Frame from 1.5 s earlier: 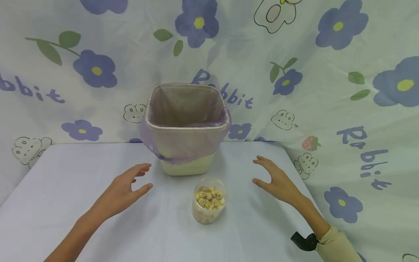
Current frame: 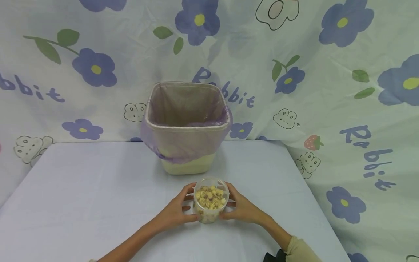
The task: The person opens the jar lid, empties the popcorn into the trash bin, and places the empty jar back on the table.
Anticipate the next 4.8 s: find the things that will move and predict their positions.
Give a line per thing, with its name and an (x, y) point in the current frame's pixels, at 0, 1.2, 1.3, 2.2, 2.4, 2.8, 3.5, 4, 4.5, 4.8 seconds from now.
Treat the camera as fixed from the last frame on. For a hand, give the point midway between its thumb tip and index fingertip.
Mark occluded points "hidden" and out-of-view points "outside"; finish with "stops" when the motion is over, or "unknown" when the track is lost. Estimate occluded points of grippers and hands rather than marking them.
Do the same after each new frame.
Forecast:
clear plastic jar: (210, 203) (209, 196) (209, 195) (210, 188) (210, 188) (206, 193) (208, 190) (210, 193) (208, 203) (209, 199)
clear round jar lid: (211, 193) (210, 184) (210, 182) (212, 174) (211, 173) (205, 179) (209, 177) (212, 180) (211, 190) (212, 186)
yellow popcorn: (211, 199) (209, 192) (209, 190) (210, 183) (210, 182) (206, 188) (209, 184) (210, 188) (209, 197) (211, 194)
left hand: (192, 201) (192, 193) (191, 191) (192, 182) (191, 182) (194, 178) (201, 175) (198, 177) (201, 186) (203, 183)
right hand: (212, 199) (209, 192) (209, 191) (205, 182) (203, 181) (200, 186) (203, 184) (205, 188) (203, 195) (204, 193)

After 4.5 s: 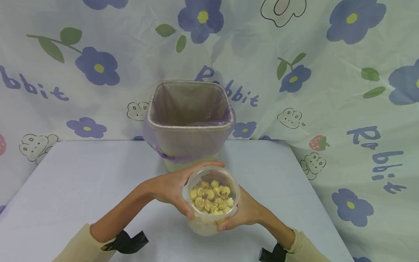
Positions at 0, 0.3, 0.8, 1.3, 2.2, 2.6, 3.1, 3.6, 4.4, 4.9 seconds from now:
clear plastic jar: (210, 205) (212, 201) (215, 189) (212, 198) (215, 196) (216, 191) (215, 192) (216, 190) (215, 194) (218, 192)
clear round jar lid: (213, 191) (214, 188) (217, 176) (215, 186) (217, 183) (218, 178) (218, 179) (218, 177) (218, 181) (221, 179)
yellow popcorn: (211, 199) (213, 195) (216, 184) (213, 193) (215, 190) (216, 185) (216, 188) (216, 185) (215, 190) (218, 188)
left hand: (203, 187) (206, 184) (205, 178) (205, 184) (205, 181) (206, 178) stops
right hand: (205, 197) (206, 194) (209, 185) (206, 192) (209, 191) (210, 188) (210, 187) (210, 185) (209, 189) (212, 189)

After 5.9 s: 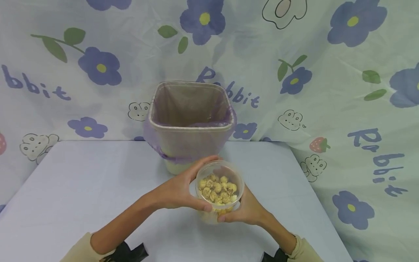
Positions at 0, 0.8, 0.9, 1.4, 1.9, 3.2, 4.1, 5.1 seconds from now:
clear plastic jar: (218, 195) (218, 194) (218, 193) (222, 191) (225, 190) (246, 178) (257, 167) (282, 132)
clear round jar lid: (220, 183) (220, 182) (220, 179) (185, 176) (154, 193) (130, 209) stops
yellow popcorn: (218, 191) (218, 191) (218, 190) (223, 188) (225, 188) (246, 176) (259, 165) (282, 133)
left hand: (209, 181) (208, 181) (208, 180) (173, 177) (144, 190) (121, 186) unknown
right hand: (212, 192) (212, 192) (212, 191) (218, 187) (220, 188) (241, 175) (256, 165) (279, 130)

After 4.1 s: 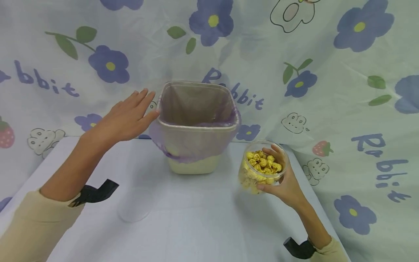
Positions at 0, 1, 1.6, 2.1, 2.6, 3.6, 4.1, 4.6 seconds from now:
clear plastic jar: (261, 168) (287, 134) (273, 107) (259, 90) (247, 88) stops
yellow popcorn: (263, 166) (286, 135) (273, 110) (262, 95) (250, 92) (246, 93) (244, 94) (242, 93)
right hand: (260, 166) (284, 132) (270, 108) (256, 92) (243, 89) (240, 90) stops

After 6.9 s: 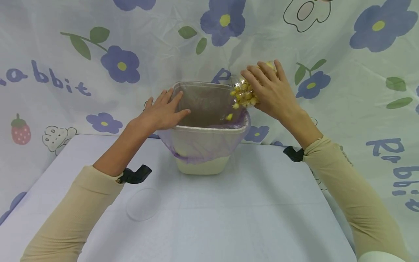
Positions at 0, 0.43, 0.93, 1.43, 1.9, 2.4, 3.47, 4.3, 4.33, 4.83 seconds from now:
clear plastic jar: (253, 85) (251, 85) (251, 84) (250, 82) (248, 80) (247, 77) (270, 85) (291, 124) (292, 126) (296, 153)
yellow popcorn: (244, 95) (242, 97) (243, 97) (243, 97) (238, 103) (221, 124) hidden hidden hidden hidden
right hand: (242, 87) (241, 87) (241, 85) (238, 83) (238, 85) (235, 83) (268, 76) (288, 120) (289, 122) (294, 148)

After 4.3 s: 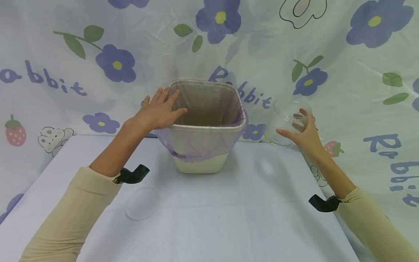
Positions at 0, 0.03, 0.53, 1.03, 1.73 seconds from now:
clear plastic jar: (288, 122) (289, 124) (294, 151) (295, 174) hidden
right hand: (285, 118) (286, 120) (292, 146) (295, 167) unknown

